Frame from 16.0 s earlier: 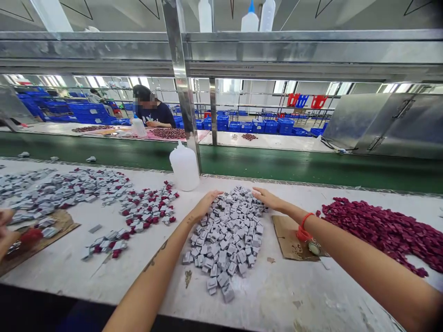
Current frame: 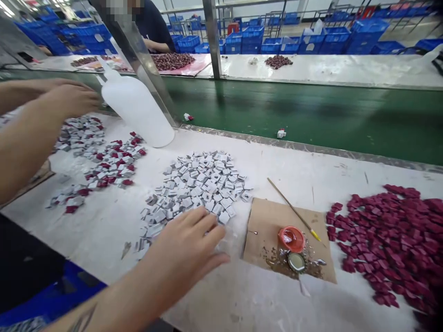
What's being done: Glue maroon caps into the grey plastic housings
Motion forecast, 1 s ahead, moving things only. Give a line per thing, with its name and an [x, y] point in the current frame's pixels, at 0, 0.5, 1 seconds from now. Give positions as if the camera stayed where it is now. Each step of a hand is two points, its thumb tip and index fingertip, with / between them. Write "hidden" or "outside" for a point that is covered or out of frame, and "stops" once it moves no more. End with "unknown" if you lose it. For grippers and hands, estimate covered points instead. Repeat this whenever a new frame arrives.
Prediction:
maroon cap: hidden [332, 310] [341, 304]
left hand: [228, 238]/[222, 233] [217, 269]/[238, 260] [219, 291]/[231, 295]

